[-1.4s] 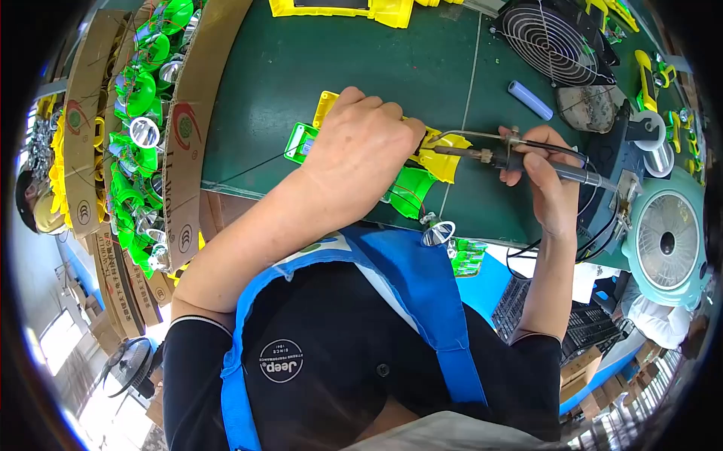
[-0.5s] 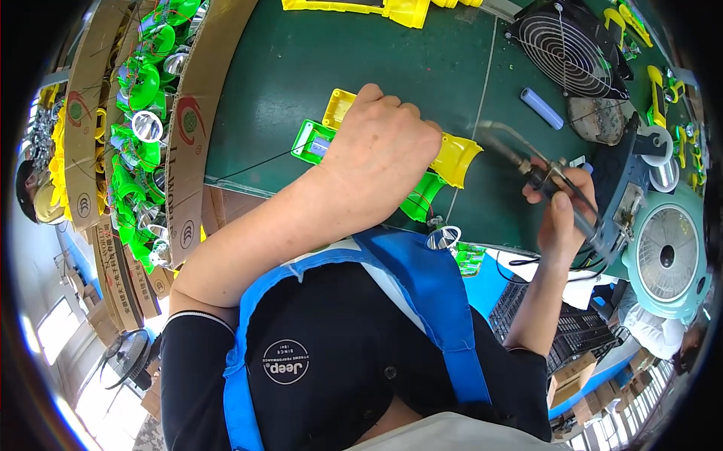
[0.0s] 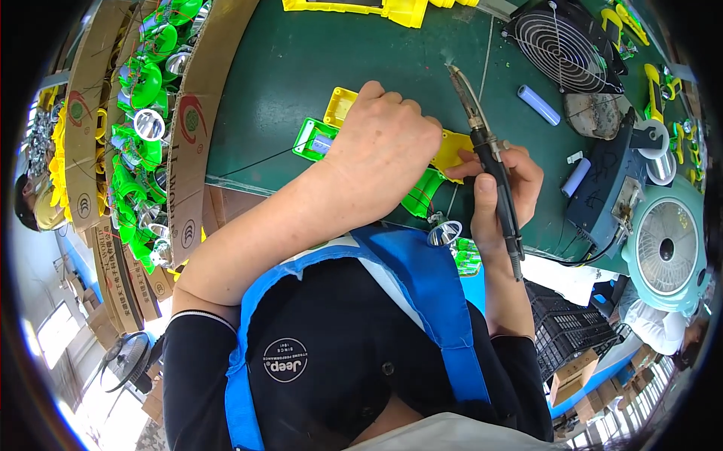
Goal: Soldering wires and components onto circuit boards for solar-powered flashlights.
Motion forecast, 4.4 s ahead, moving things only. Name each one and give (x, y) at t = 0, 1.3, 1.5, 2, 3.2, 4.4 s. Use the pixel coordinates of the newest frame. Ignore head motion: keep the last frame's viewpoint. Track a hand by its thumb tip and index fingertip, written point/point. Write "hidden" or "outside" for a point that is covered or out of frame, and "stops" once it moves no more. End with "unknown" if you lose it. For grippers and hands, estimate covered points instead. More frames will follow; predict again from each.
soldering iron: (490, 163) (493, 197) (491, 200) (504, 206) (543, 191) (523, 142)
yellow solar panel shell: (443, 149) (402, 129) (402, 129) (402, 129) (368, 70) outside
green flashlight body with circuit board: (411, 187) (411, 187) (411, 187) (411, 187) (381, 100) outside
yellow solar panel shell: (354, 5) (354, 5) (354, 5) (354, 5) (354, 5) (404, 118)
left hand: (402, 147)/(408, 139) (373, 180)/(374, 179) (374, 179)/(375, 177) (374, 179)/(375, 177) (323, 119)/(305, 88) (352, 107)/(358, 77)
right hand: (473, 177)/(497, 151) (500, 187)/(496, 179) (489, 196)/(490, 183) (515, 204)/(508, 186) (558, 197)/(544, 181) (535, 174)/(536, 143)

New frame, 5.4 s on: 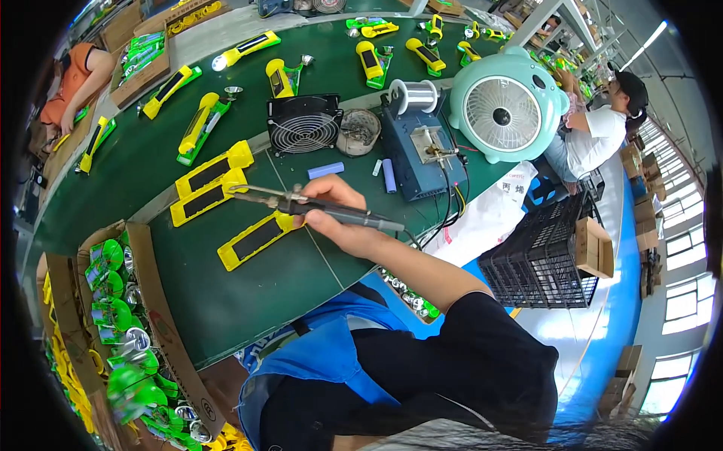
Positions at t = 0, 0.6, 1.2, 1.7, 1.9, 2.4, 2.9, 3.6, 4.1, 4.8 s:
soldering iron: (316, 207) (361, 242) (349, 253) (345, 258) (342, 261) (348, 251) (344, 228) (284, 210) (338, 218) (332, 229)
yellow solar panel shell: (260, 238) (260, 238) (260, 238) (260, 238) (260, 238) (260, 238) (260, 238) (251, 237) (288, 244) (298, 244)
green flashlight body with circuit board: (136, 392) (261, 275) (261, 276) (249, 291) stops
left hand: (149, 420)/(116, 383) (257, 270)/(251, 255) (268, 280)/(264, 274) (268, 283)/(264, 279) (268, 282)/(263, 278) (268, 283)/(263, 279) (258, 290)/(256, 278) (286, 255)/(282, 249) (248, 261)/(246, 260) (255, 255)/(259, 251)
right hand: (307, 216)/(305, 200) (377, 232)/(366, 229) (347, 247)/(347, 241) (342, 254)/(344, 248) (340, 261)/(344, 251) (349, 247)/(349, 240) (353, 236)/(352, 214) (273, 222)/(268, 202) (332, 220)/(333, 211) (326, 219)/(331, 219)

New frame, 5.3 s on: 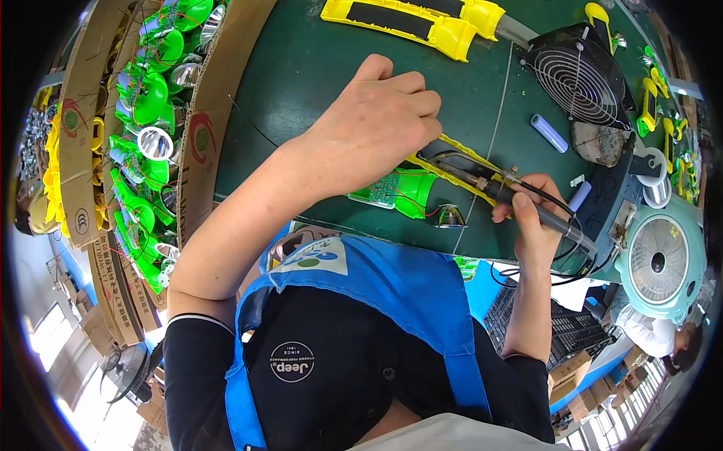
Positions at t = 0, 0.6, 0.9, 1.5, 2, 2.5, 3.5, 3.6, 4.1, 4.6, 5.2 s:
soldering iron: (508, 197) (519, 200) (526, 199) (517, 181) (524, 200) (525, 210) (524, 198) (527, 199) (510, 222) (496, 223) (512, 218)
yellow solar panel shell: (458, 168) (459, 163) (461, 164) (427, 162) (442, 173) (450, 176) (429, 170) stops
left hand: (404, 135)/(412, 135) (408, 136)/(408, 135) (406, 161)/(417, 148) (432, 179)/(440, 172) (425, 169)/(425, 169) (421, 173)/(424, 170) (409, 183)/(420, 174) (351, 166)/(356, 148) (381, 205)/(386, 206) (386, 200)/(384, 200) (383, 198)/(390, 199)
right hand: (516, 193)/(516, 183) (529, 206)/(527, 190) (530, 207)/(532, 190) (534, 197)/(528, 171) (528, 194)/(524, 183) (526, 209)/(527, 196) (531, 214)/(533, 187) (533, 212)/(534, 186) (522, 224)/(517, 207) (500, 219)/(495, 206) (524, 222)/(520, 200)

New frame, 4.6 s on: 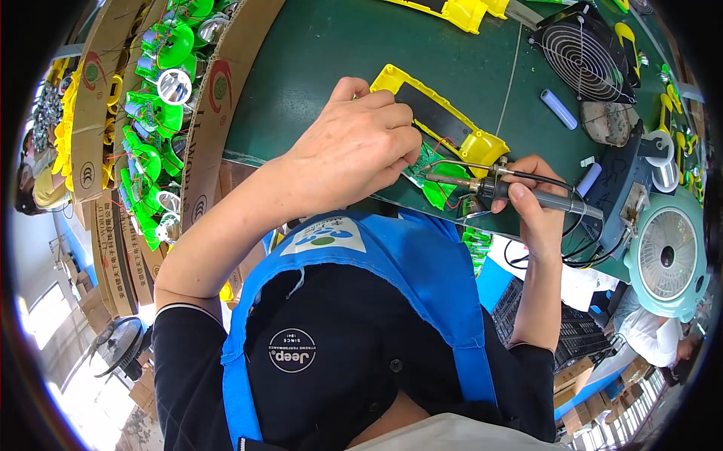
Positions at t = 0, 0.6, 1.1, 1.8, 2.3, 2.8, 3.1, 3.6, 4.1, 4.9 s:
soldering iron: (508, 191) (524, 187) (554, 109) (521, 95) (535, 159) (547, 162) (543, 133) (509, 105) (496, 101) (474, 98)
yellow solar panel shell: (438, 118) (438, 118) (438, 118) (435, 153) outside outside stops
green flashlight body with circuit board: (418, 165) (418, 165) (418, 165) (430, 179) outside outside stops
yellow solar panel shell: (435, 6) (435, 6) (435, 6) (436, 31) (476, 99) (494, 108) (475, 93) (451, 74) (443, 71) (450, 77)
green flashlight body with circuit board: hidden hidden hidden hidden hidden hidden (125, 163) (141, 143) (317, 141) (406, 118)
left hand: (398, 158)/(396, 157) (395, 156)/(402, 155) (418, 104)/(420, 82) (367, 146)/(408, 130) outside (450, 96)/(485, 53) (103, 154)/(98, 144) (135, 158)/(131, 127) (267, 157)/(290, 111) (387, 124)/(392, 93)
right hand: (513, 184)/(507, 176) (537, 189)/(531, 171) (543, 102)/(545, 78) (504, 80)/(516, 60) (519, 146)/(541, 135) (530, 155)/(549, 136) (530, 132)/(544, 108) (495, 92)/(507, 71) (473, 86)/(494, 68) (452, 107)/(477, 83)

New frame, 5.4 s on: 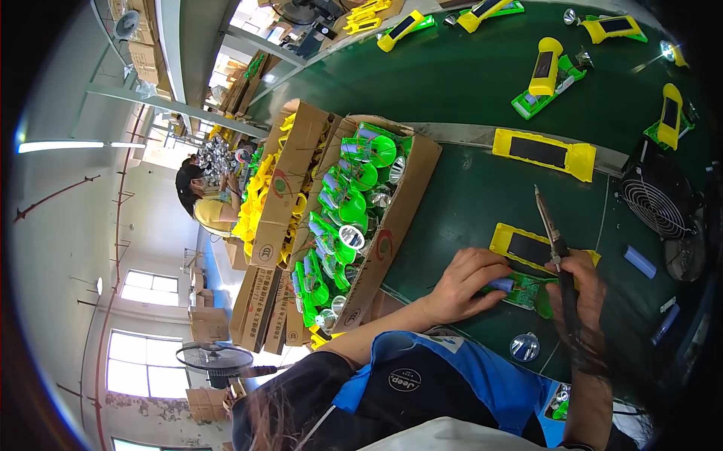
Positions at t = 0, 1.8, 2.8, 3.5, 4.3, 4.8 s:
soldering iron: (563, 265) (542, 285) (448, 407) (448, 385) (462, 381) (619, 411)
green flashlight body with circuit board: (520, 290) (506, 285) (528, 268) stops
left hand: (502, 293)/(507, 269) (498, 300)/(512, 272) (490, 261)/(495, 240) (505, 272)/(507, 256) (515, 286)/(523, 255) (529, 421)/(537, 417)
right hand: (543, 284)/(560, 266) (529, 303)/(542, 282) (424, 405)/(438, 400) (424, 384)/(440, 368) (441, 391)/(469, 365) outside/(640, 401)

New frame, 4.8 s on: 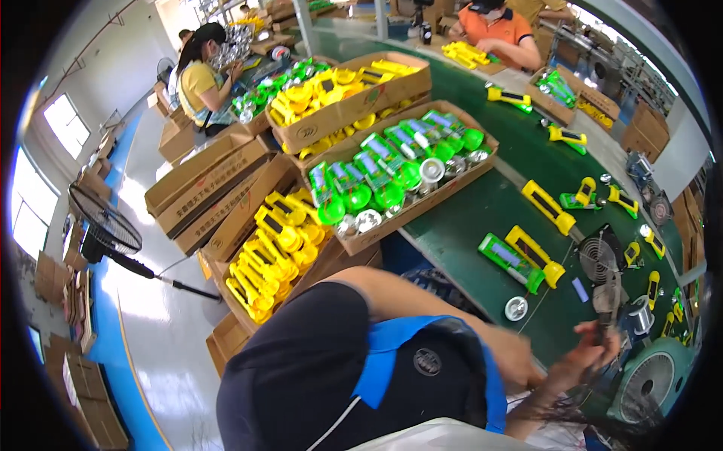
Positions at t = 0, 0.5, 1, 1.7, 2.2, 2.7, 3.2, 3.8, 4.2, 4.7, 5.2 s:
soldering iron: (602, 327) (603, 331) (610, 331) (591, 333) (576, 311) (556, 279) (560, 291) (538, 332) (536, 330) (533, 332) (549, 323)
left hand: (510, 375)/(517, 371) (480, 412)/(483, 409) (494, 419)/(498, 416) (474, 412)/(477, 410) (499, 251)/(505, 247) (528, 268)/(528, 262) (518, 264)/(522, 260) (504, 276)/(510, 272) stops
right hand: (600, 353)/(608, 329) (605, 364)/(614, 334) (612, 359)/(626, 326) (587, 357)/(605, 332) (578, 314)/(582, 306) (550, 272)/(560, 265) (548, 292)/(563, 286) (541, 329)/(544, 328) (536, 326)/(540, 326) (528, 326)/(537, 326) (550, 323)/(553, 323)

